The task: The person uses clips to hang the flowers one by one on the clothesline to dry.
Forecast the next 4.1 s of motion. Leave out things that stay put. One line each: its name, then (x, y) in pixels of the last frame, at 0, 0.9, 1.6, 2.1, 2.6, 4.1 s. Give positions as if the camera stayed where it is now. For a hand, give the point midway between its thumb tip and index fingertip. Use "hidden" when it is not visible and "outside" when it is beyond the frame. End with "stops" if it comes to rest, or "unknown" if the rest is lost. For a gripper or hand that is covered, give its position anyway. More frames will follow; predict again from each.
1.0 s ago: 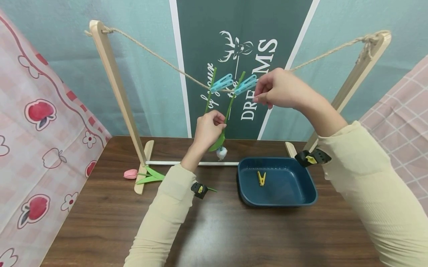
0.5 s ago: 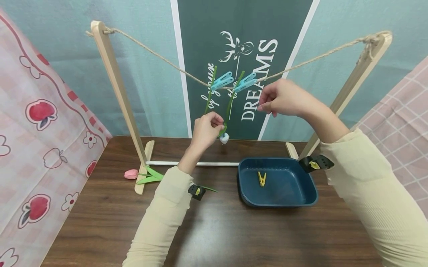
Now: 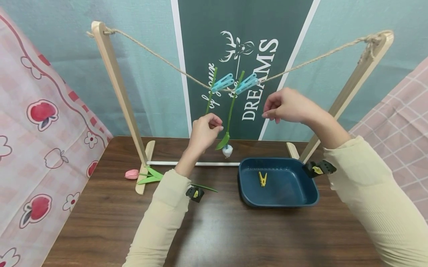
left hand: (226, 125) (220, 137) (210, 146) (204, 152) (200, 157) (192, 165)
right hand: (270, 115) (275, 135) (276, 147) (276, 155) (274, 162) (276, 174)

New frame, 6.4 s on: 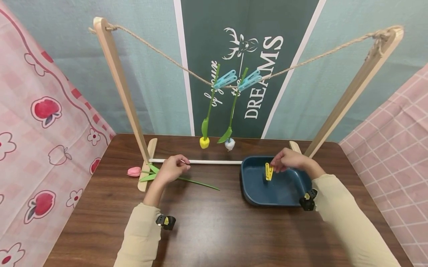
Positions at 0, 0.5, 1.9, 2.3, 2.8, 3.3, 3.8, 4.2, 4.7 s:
yellow clothespin: (269, 171) (266, 170) (242, 162) (235, 161) (233, 162) (233, 161) (231, 160) stops
left hand: (192, 167) (195, 167) (219, 165) (227, 164) (234, 168) (233, 168) (229, 165) stops
right hand: (279, 167) (276, 165) (253, 157) (246, 157) (245, 157) (244, 157) (246, 157) (245, 154) (241, 156)

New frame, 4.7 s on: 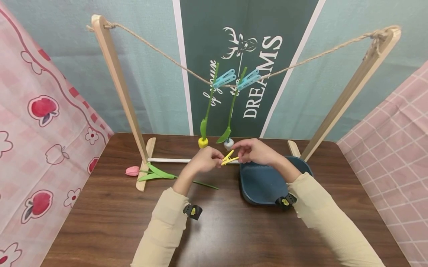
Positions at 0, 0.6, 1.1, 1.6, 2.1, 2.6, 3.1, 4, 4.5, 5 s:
yellow clothespin: (228, 159) (229, 159) (229, 160) (230, 160) (230, 159) (232, 157) (236, 156) (240, 155) (243, 155) (246, 157)
left hand: (226, 162) (227, 163) (227, 163) (228, 164) (228, 162) (225, 159) (219, 159) (199, 165) (193, 168) (190, 174)
right hand: (240, 156) (240, 157) (239, 157) (241, 159) (241, 158) (245, 156) (248, 154) (253, 154) (256, 154) (259, 156)

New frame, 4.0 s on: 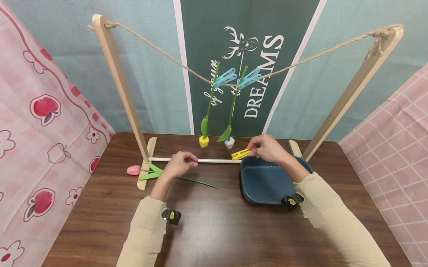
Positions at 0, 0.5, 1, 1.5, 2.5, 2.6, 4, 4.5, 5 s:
yellow clothespin: (241, 154) (243, 155) (247, 156) (248, 157) (250, 156) (250, 156) (254, 154) stops
pink tulip with green stem: (175, 177) (175, 177) (175, 177) (175, 176) (174, 176) (174, 176) (179, 164) (182, 162) (186, 158)
left hand: (200, 164) (193, 168) (191, 173) (191, 178) (187, 179) (187, 179) (193, 165) (195, 161) (197, 156)
right hand: (254, 154) (256, 154) (260, 156) (261, 156) (264, 156) (264, 155) (267, 153) stops

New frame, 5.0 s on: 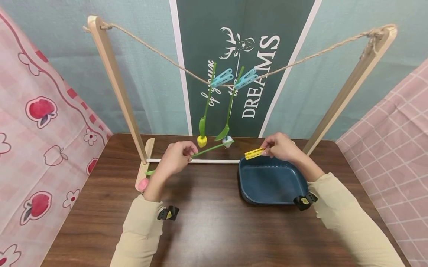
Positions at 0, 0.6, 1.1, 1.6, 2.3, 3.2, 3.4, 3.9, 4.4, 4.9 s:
yellow clothespin: (254, 154) (255, 153) (255, 152) (257, 152) (257, 152) (260, 151) (260, 151) (263, 150) (266, 146) (268, 138)
pink tulip with green stem: (183, 159) (190, 159) (196, 152) (201, 150) (212, 144) (224, 137) (226, 137) (233, 131) (235, 129) (238, 127)
left hand: (195, 157) (200, 152) (203, 150) (208, 148) (219, 142) (230, 134) (233, 132) (240, 126) (242, 122) (245, 121)
right hand: (268, 152) (269, 152) (269, 151) (271, 151) (271, 150) (275, 150) (275, 150) (278, 149) (281, 146) (283, 136)

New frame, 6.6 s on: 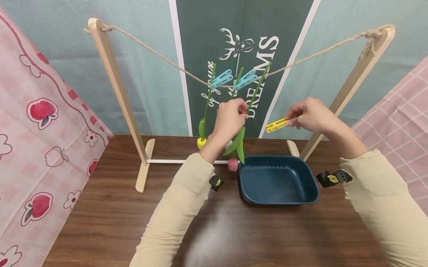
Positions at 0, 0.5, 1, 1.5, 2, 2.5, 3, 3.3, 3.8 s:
yellow clothespin: (277, 125) (279, 121) (277, 113) (276, 105) (278, 97) (278, 87) (276, 77) (275, 72) (273, 68)
right hand: (293, 121) (295, 117) (294, 108) (294, 100) (296, 90) (297, 79) (296, 68) (295, 62) (293, 57)

